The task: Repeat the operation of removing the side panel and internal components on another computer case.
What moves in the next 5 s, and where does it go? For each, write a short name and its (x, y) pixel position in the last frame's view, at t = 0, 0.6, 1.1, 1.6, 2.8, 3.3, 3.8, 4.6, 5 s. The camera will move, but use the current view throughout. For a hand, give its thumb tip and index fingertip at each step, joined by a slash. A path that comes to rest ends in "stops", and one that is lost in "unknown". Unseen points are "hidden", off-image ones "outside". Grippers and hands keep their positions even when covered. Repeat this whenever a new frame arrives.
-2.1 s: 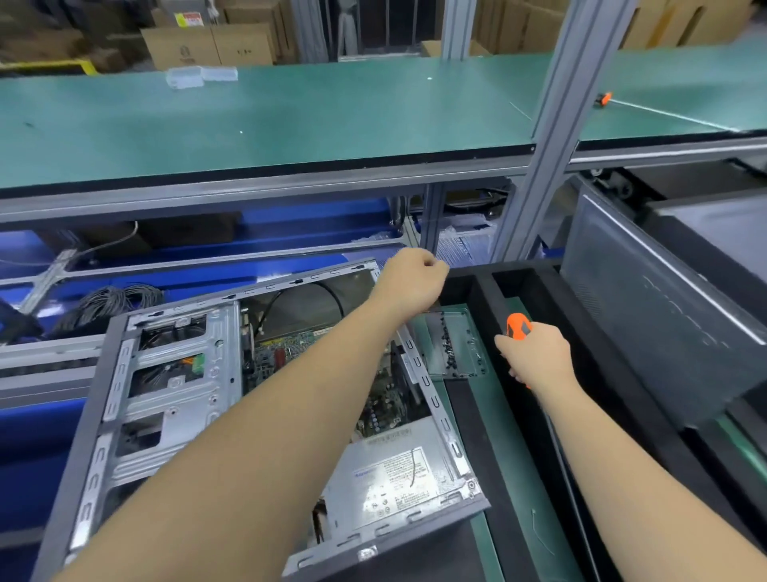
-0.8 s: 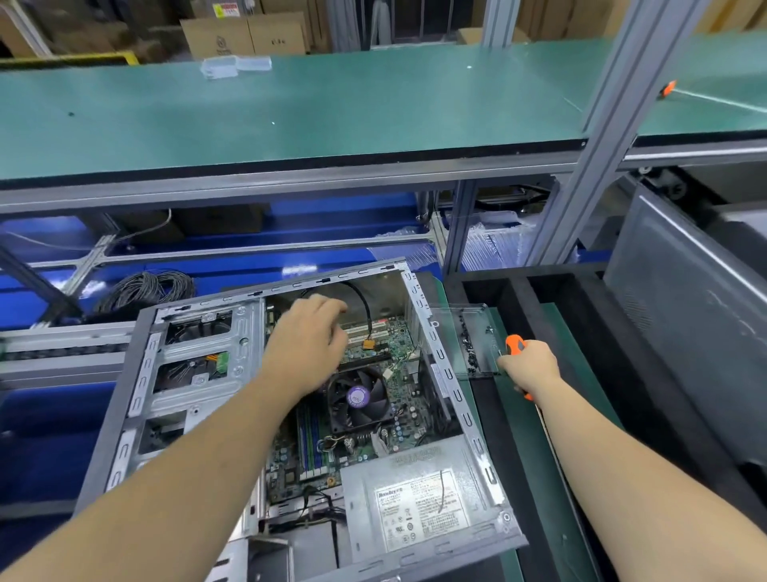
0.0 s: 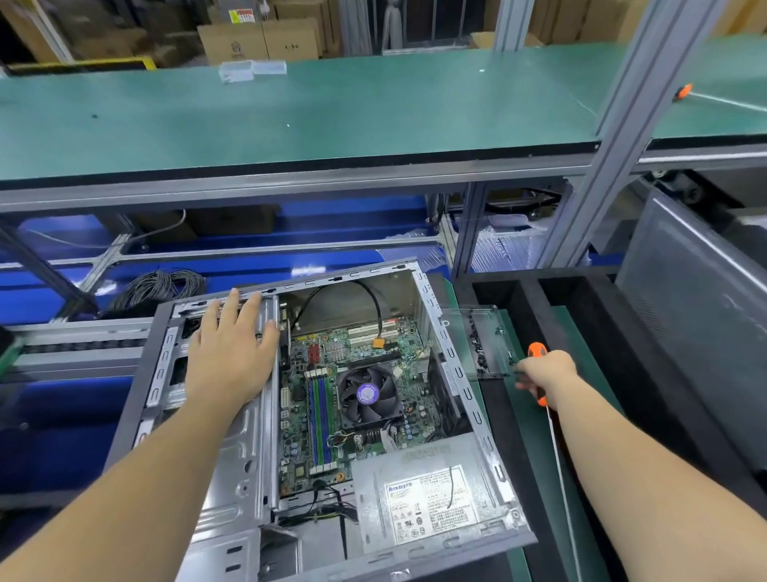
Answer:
open desktop computer case: (314, 432) (314, 432) (314, 432) (314, 432) (314, 432) (307, 438) (271, 476) (290, 443) (308, 438)
long orange-handled screwdriver: (541, 378) (535, 365) (553, 386) (564, 384) (549, 378) (505, 356) (486, 420) (503, 389) (481, 423)
clear plastic screw tray: (477, 343) (480, 343) (511, 347) (524, 347) (517, 345) (512, 356) stops
left hand: (268, 321)/(253, 294) (268, 322)/(252, 296) (268, 322)/(253, 296) (269, 322)/(253, 296) (269, 322)/(253, 296) (270, 321)/(263, 303) (223, 366)/(219, 335) (257, 347)/(252, 312) (288, 330)/(278, 293)
right hand: (519, 376)/(525, 374) (514, 358)/(522, 360) (537, 381)/(537, 381) (547, 383)/(551, 379) (542, 378)/(540, 378) (478, 357)/(501, 368) (444, 393)/(479, 413) (484, 383)/(498, 384) (464, 409)/(472, 402)

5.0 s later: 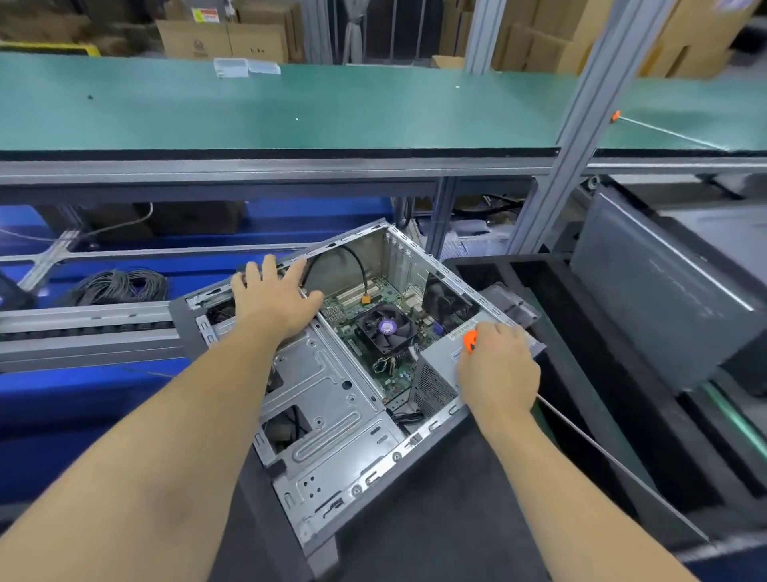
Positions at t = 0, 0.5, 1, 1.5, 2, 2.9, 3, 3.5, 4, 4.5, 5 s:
open desktop computer case: (354, 372) (349, 377) (359, 377) (364, 381) (375, 385) stops
long orange-handled screwdriver: (489, 356) (484, 317) (485, 331) (485, 327) (493, 314) (413, 123) (422, 129) (428, 168) (442, 179) stops
left hand: (316, 294)/(301, 264) (290, 314)/(264, 286) (287, 299)/(258, 272) (288, 327)/(249, 297) (308, 344)/(282, 296) (376, 329)/(373, 322) (387, 333)/(384, 320) (388, 333)/(384, 335) (409, 360)/(390, 353) (406, 363)/(387, 354) (404, 365)/(388, 347)
right hand: (476, 346)/(480, 343) (470, 313)/(474, 324) (467, 325)/(475, 320) (469, 315)/(476, 318) (465, 298)/(484, 304) (392, 89)/(409, 74) (402, 100)/(420, 88) (412, 156)/(428, 138) (426, 169)/(440, 154) stops

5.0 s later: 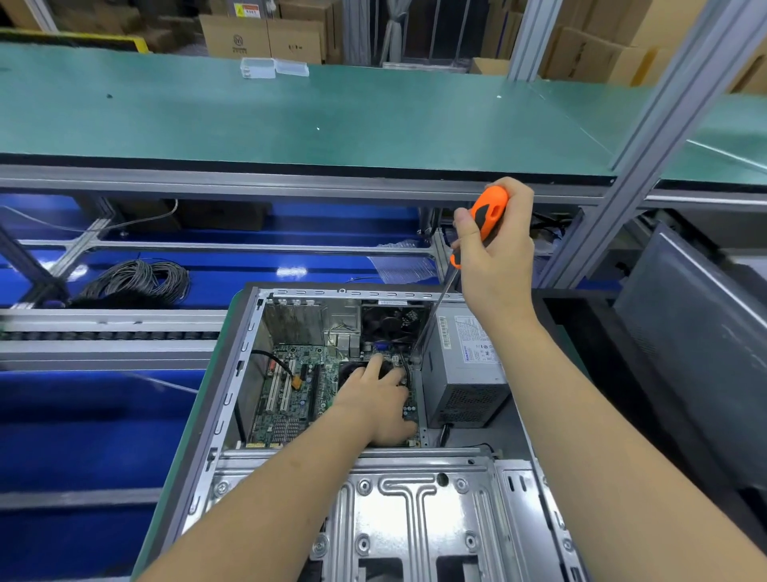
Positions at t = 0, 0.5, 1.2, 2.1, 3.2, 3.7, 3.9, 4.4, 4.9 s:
long orange-handled screwdriver: (481, 224) (483, 222) (480, 222) (450, 243) (433, 238) (440, 235) (432, 239) stops
left hand: (414, 423)/(397, 395) (414, 423)/(398, 395) (414, 424)/(397, 394) (412, 417)/(398, 397) (392, 403)/(371, 421) stops
right hand: (461, 208)/(482, 192) (462, 206)/(482, 190) (462, 207)/(481, 191) (433, 175)/(475, 194) (428, 239)/(434, 220) (424, 237)/(446, 216) (432, 243)/(431, 224) (427, 235)/(425, 221) (422, 233)/(428, 217)

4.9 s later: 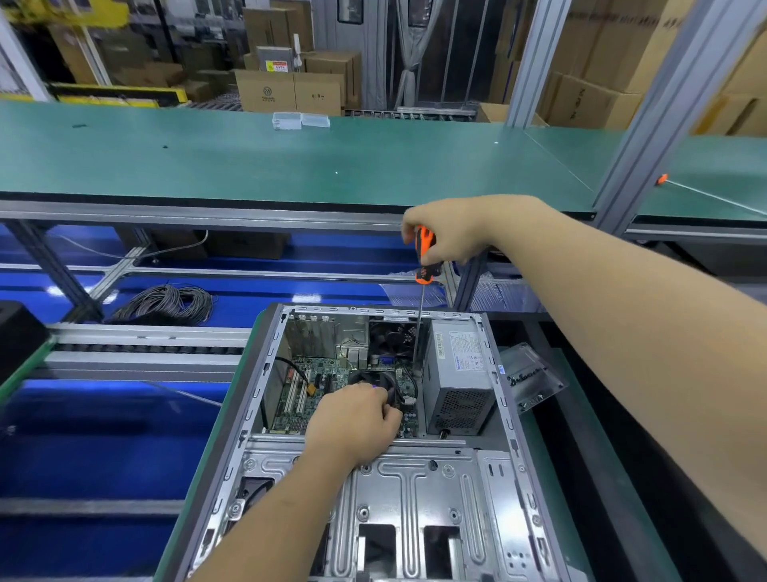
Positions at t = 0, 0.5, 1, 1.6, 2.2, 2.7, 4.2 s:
long orange-handled screwdriver: (425, 262) (431, 264) (421, 264) (442, 249) (430, 196) (388, 220) (342, 251)
left hand: (389, 405)/(373, 419) (390, 406)/(373, 418) (388, 405)/(370, 418) (384, 382)/(389, 391) (350, 352)/(369, 373) (298, 336)/(303, 361) (289, 366)/(274, 365)
right hand: (417, 260)/(422, 247) (413, 257)/(431, 245) (400, 262)/(420, 246) (423, 236)/(436, 229) (410, 156)/(429, 154) (370, 197)/(386, 186) (336, 239)/(335, 232)

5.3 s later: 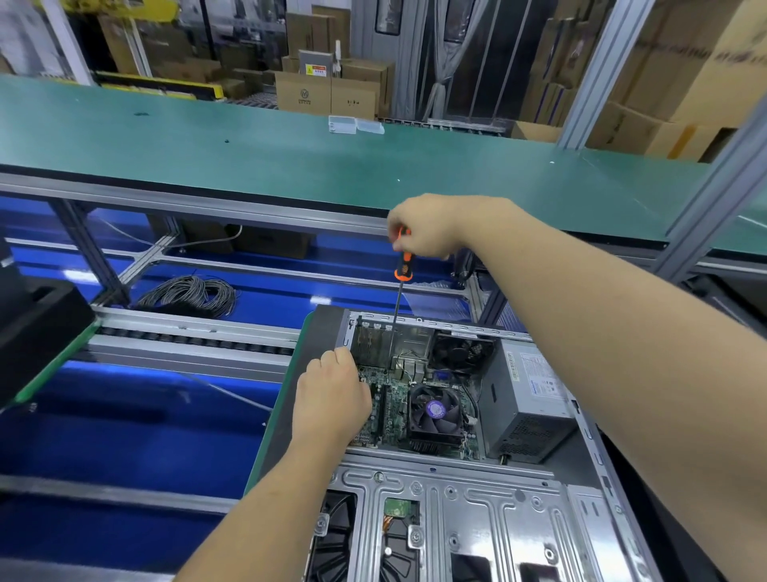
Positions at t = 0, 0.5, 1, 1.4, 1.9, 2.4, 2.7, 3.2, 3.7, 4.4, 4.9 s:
long orange-handled screwdriver: (405, 262) (402, 262) (405, 261) (407, 263) (408, 262) (410, 258) (410, 262) (414, 262) (455, 243) (415, 267) (417, 268)
left hand: (356, 376)/(347, 371) (357, 375)/(347, 369) (356, 376)/(347, 370) (356, 375)/(346, 370) (358, 374)/(349, 369) (360, 374)/(349, 371) (369, 380)/(363, 386) (369, 393)/(384, 385) (390, 372)/(401, 389) (340, 353)/(337, 360) (339, 354)/(337, 361)
right hand: (395, 244)/(407, 240) (400, 259)/(402, 242) (395, 260)/(403, 244) (392, 251)/(406, 244) (401, 259)/(403, 244) (407, 245)/(405, 241) (407, 250)/(406, 240) (399, 252)/(406, 238) (438, 230)/(453, 214) (398, 255)/(410, 242) (400, 256)/(412, 243)

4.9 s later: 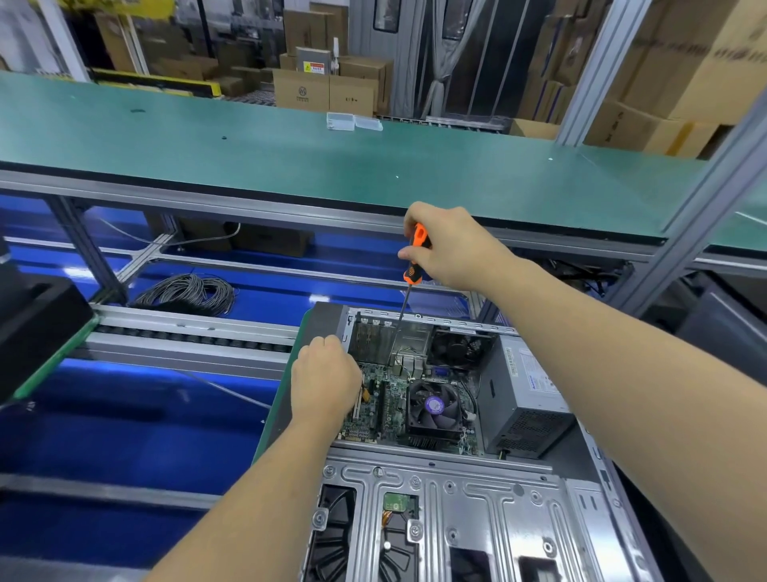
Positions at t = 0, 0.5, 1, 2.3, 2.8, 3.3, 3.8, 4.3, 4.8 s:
long orange-handled screwdriver: (416, 263) (417, 265) (419, 264) (423, 268) (414, 268) (432, 271) (461, 251) (447, 275) (438, 296)
left hand: (337, 350)/(336, 357) (339, 349)/(336, 354) (337, 350)/(336, 355) (339, 350)/(335, 353) (352, 352)/(350, 354) (372, 386)/(376, 376) (366, 390)/(381, 380) (409, 396)/(395, 420) (414, 397)/(396, 418)
right hand: (398, 251)/(410, 238) (400, 252)/(412, 239) (401, 251)/(413, 238) (415, 267)/(425, 254) (408, 275)/(404, 254) (413, 266)/(425, 234) (444, 242)/(458, 218) (431, 265)/(448, 256) (427, 279)/(444, 276)

